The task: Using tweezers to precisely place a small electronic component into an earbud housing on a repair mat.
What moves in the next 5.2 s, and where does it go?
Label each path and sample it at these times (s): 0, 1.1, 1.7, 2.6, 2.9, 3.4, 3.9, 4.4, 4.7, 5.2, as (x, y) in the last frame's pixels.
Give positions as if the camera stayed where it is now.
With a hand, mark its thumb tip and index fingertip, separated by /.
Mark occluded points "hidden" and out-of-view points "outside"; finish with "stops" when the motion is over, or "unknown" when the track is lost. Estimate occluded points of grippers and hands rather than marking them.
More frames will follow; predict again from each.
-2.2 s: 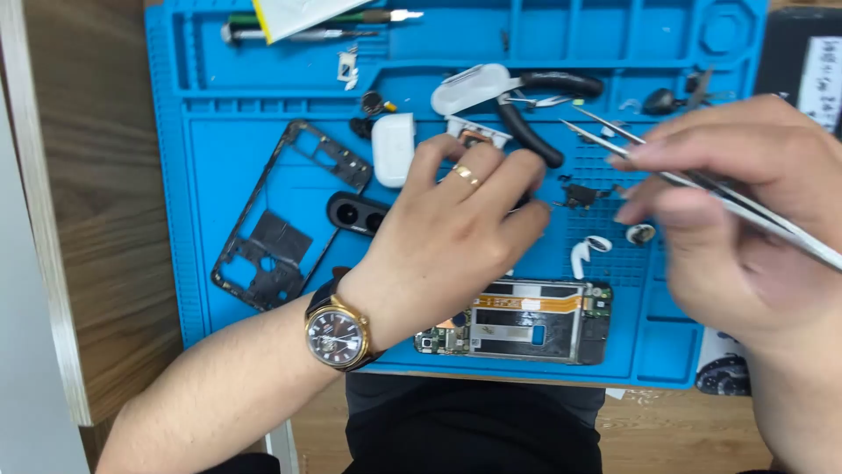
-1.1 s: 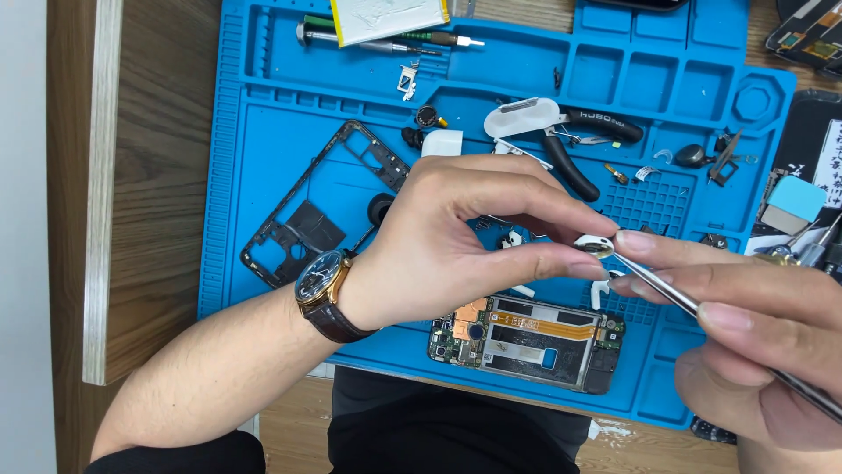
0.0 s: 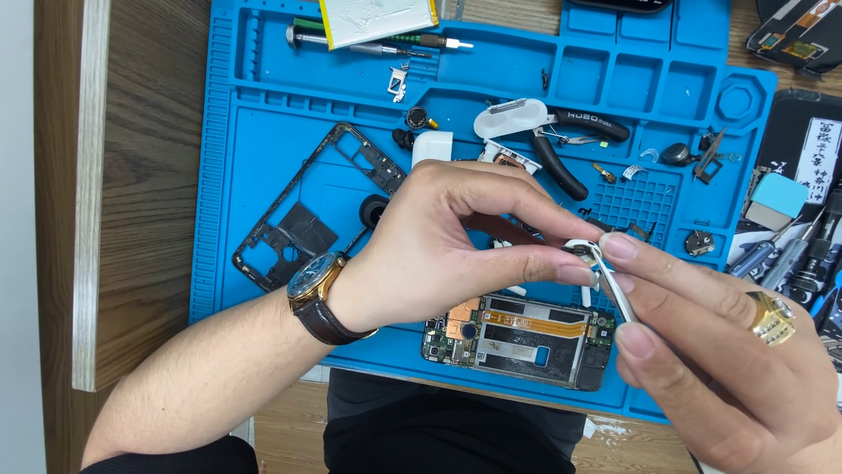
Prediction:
metal tweezers: (637, 336) (657, 338) (674, 358) (718, 374) (732, 387) (734, 420) (838, 377) outside (836, 369) (799, 371)
white open earbud housing: (581, 252) (583, 255) (581, 256) (558, 251) stops
left hand: (578, 270)/(591, 234) (579, 276)/(592, 242) (580, 277)/(593, 243) (548, 282)/(528, 272) (583, 294)/(593, 229) (589, 290)/(595, 289) outside (544, 262)/(566, 244) (542, 256)/(544, 238) (550, 252)/(558, 243)
right hand: (624, 365)/(615, 329) (633, 391)/(633, 323) (639, 370)/(637, 321) (658, 344)/(668, 314) (667, 363)/(684, 313) (658, 385)/(648, 335) outside/(726, 331) outside (836, 396)/(803, 339) (748, 362)/(748, 315)

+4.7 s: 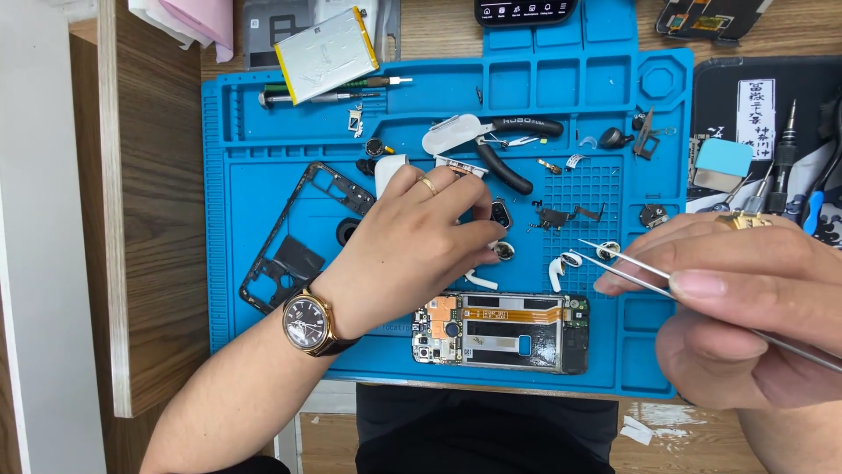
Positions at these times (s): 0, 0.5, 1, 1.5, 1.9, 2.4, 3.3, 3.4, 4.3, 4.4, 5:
metal tweezers: (710, 305) (690, 314) (685, 318) (683, 272) (625, 232) (605, 266) (631, 299) (633, 302) (594, 296) (594, 291) (582, 171)
white open earbud housing: hidden hidden hidden hidden (512, 284) (507, 286) (516, 289) (515, 286) (515, 262) (515, 261) hidden
left hand: (493, 252)/(491, 234) (493, 246)/(496, 237) (497, 241)/(505, 236) (504, 246)/(507, 238) (523, 297)/(519, 303) (499, 298)/(521, 299) (495, 299)/(522, 308) (506, 308)/(519, 303) (494, 269)/(520, 276) (499, 269)/(520, 276) (421, 169)/(429, 166)
right hand: (713, 329)/(682, 284) (650, 314)/(641, 271) (640, 320)/(634, 280) (642, 271)/(622, 232) (564, 241)/(545, 247) (531, 301)/(507, 268) (533, 300)/(524, 284) (536, 290)/(525, 279) (539, 263)/(531, 248) (540, 256)/(536, 247) (570, 172)/(577, 154)

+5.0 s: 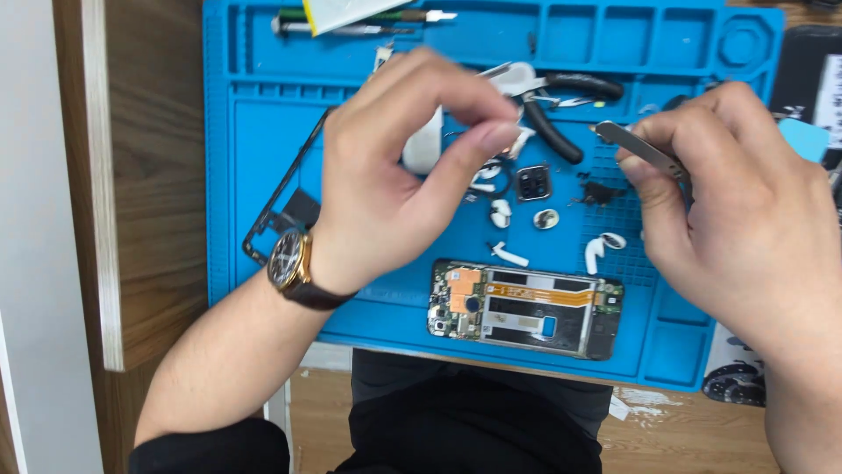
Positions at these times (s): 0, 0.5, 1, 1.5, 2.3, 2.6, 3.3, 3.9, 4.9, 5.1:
metal tweezers: (651, 154) (574, 203) (580, 210) (698, 228) (645, 308) (635, 337) (662, 366) (641, 340) (638, 324) (637, 324)
white open earbud housing: hidden hidden hidden (575, 221) (562, 249) (561, 255) (557, 268) (565, 262) (568, 252) (568, 251)
left hand: (504, 127)/(506, 127) (513, 151)/(516, 156) (525, 153)/(530, 147) (561, 244)/(570, 233) (566, 263)/(594, 213) (559, 264)/(582, 230) (559, 305)/(566, 258) (569, 298)/(583, 252) (570, 287)/(599, 229) (569, 285)/(595, 231)
right hand: (637, 155)/(647, 134) (589, 203)/(580, 182) (588, 207)/(582, 191) (594, 219)/(599, 177) (582, 251)/(565, 229) (583, 263)/(563, 237) (578, 286)/(575, 258) (580, 280)/(579, 251) (585, 269)/(589, 247) (584, 267)/(590, 246)

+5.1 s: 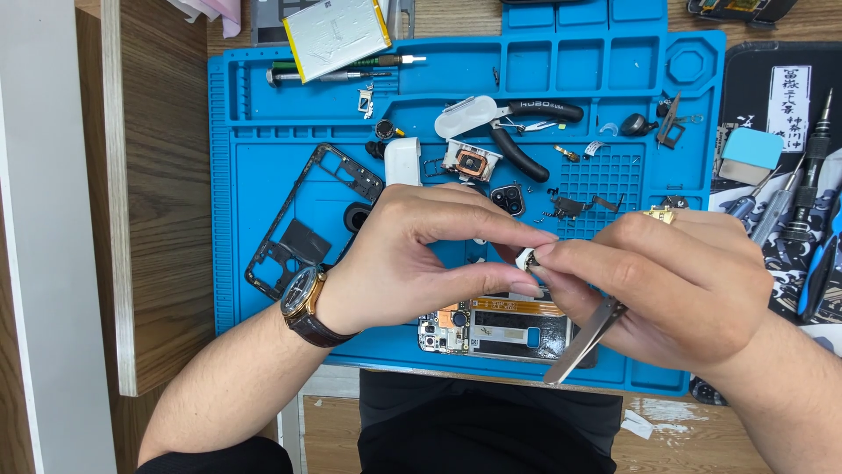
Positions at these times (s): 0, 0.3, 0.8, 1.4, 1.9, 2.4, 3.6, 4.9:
metal tweezers: (596, 325) (592, 322) (585, 319) (589, 323) (819, 314) (741, 298) (676, 302) (670, 339)
white open earbud housing: (526, 259) (528, 260) (528, 265) (530, 268) (528, 261) (524, 235) (515, 231) (523, 229)
left hand: (528, 291)/(546, 239) (529, 289)/(545, 244) (530, 294)/(543, 260) (531, 295)/(546, 257) (526, 283)/(545, 246) (527, 247)/(552, 223) (515, 235)/(538, 217) (510, 234)/(544, 205)
right hand: (545, 274)/(548, 253) (549, 261)/(549, 253) (550, 267)/(551, 257) (557, 269)/(556, 258) (745, 262)/(711, 300) outside/(726, 263) (613, 303)/(602, 244) (596, 327)/(591, 289)

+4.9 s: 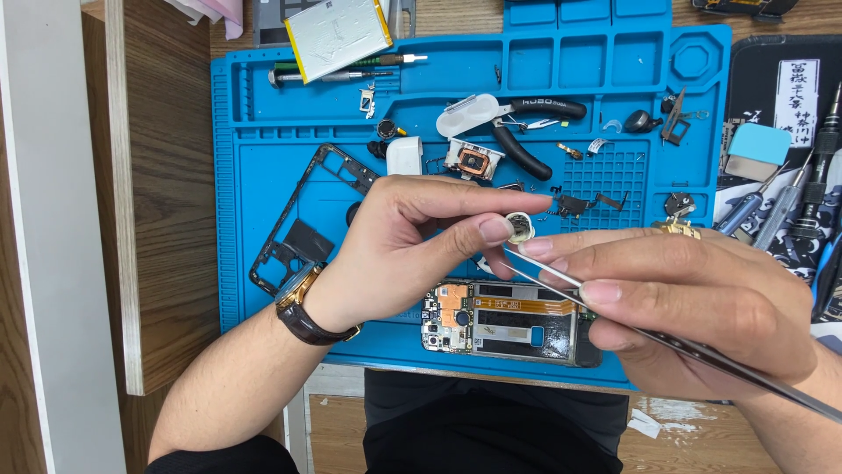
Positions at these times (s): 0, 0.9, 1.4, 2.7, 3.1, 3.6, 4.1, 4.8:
metal tweezers: (664, 337) (675, 317) (672, 326) (667, 325) (652, 335) (647, 341) (645, 332) (652, 316)
white open earbud housing: (518, 228) (518, 243) (518, 231) (512, 240) stops
left hand: (505, 233)/(539, 204) (508, 239)/(539, 223) (505, 229)/(534, 210) (497, 238)/(531, 222) (502, 243)/(538, 224) (500, 244)/(534, 227) (499, 246)/(534, 230) (495, 238)/(529, 221)
right hand: (591, 326)/(586, 287) (605, 324)/(606, 287) (582, 306)/(593, 281) (649, 349)/(627, 311) (619, 346)/(560, 272) (621, 356)/(568, 278) (634, 347)/(594, 304) (641, 338)/(612, 295)

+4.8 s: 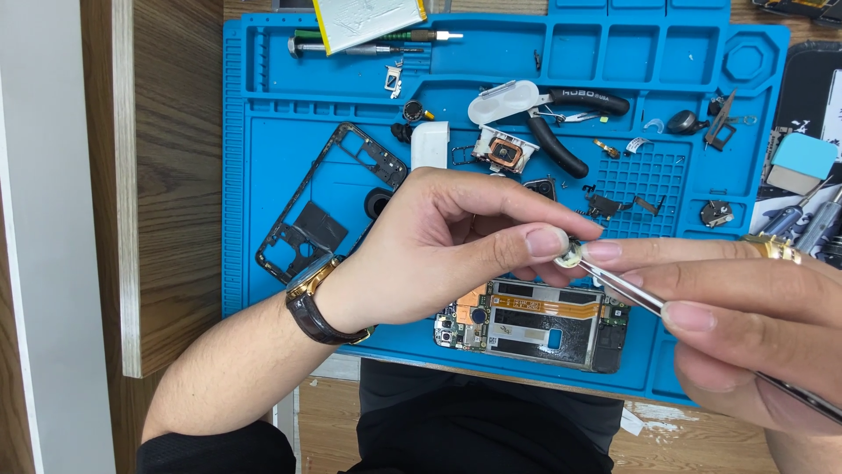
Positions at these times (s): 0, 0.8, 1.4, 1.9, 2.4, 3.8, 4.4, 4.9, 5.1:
metal tweezers: (710, 337) (709, 335) (715, 340) (714, 341) (707, 342) (727, 369) (722, 370) stops
white open earbud housing: (570, 253) (568, 250) (567, 251) (567, 250) (561, 235) (569, 244) stops
left hand: (552, 244)/(587, 228) (549, 246)/(583, 226) (548, 244)/(584, 222) (550, 243)/(583, 226) (545, 228)/(578, 206) (554, 236)/(582, 219) stops
right hand: (690, 358)/(672, 313) (681, 344)/(658, 302) (693, 355)/(661, 301) (688, 360)/(654, 305) (686, 351)/(619, 275) (680, 383)/(653, 320) (664, 396)/(644, 321) stops

